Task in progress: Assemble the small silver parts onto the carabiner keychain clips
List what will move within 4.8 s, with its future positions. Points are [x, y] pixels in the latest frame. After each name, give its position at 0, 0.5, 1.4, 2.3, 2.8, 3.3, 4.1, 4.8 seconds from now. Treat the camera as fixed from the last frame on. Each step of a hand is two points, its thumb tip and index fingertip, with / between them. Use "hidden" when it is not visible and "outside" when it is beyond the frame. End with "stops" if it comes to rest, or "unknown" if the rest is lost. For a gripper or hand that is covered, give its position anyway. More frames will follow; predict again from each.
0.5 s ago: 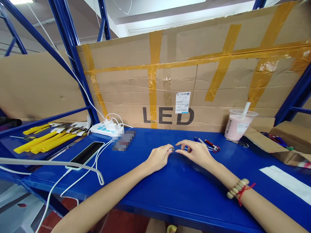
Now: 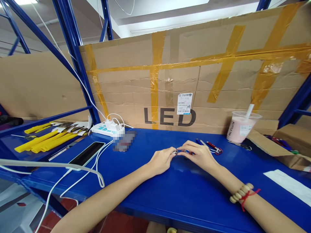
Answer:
small carabiner clip with silver part: [175, 152] [176, 158] [174, 159] [177, 153] [178, 155] [176, 161] [176, 156] [174, 153]
left hand: [174, 153]/[177, 157] [175, 159]/[175, 162] [174, 160]/[176, 159] [177, 155]/[178, 160] [177, 157]/[181, 158] [176, 162]/[177, 163] [176, 158]/[179, 156] [175, 154]/[177, 152]
right hand: [180, 152]/[177, 150] [178, 156]/[178, 158] [177, 157]/[178, 160] [179, 153]/[178, 151] [179, 156]/[176, 154] [178, 161]/[181, 167] [177, 155]/[184, 165] [177, 153]/[182, 160]

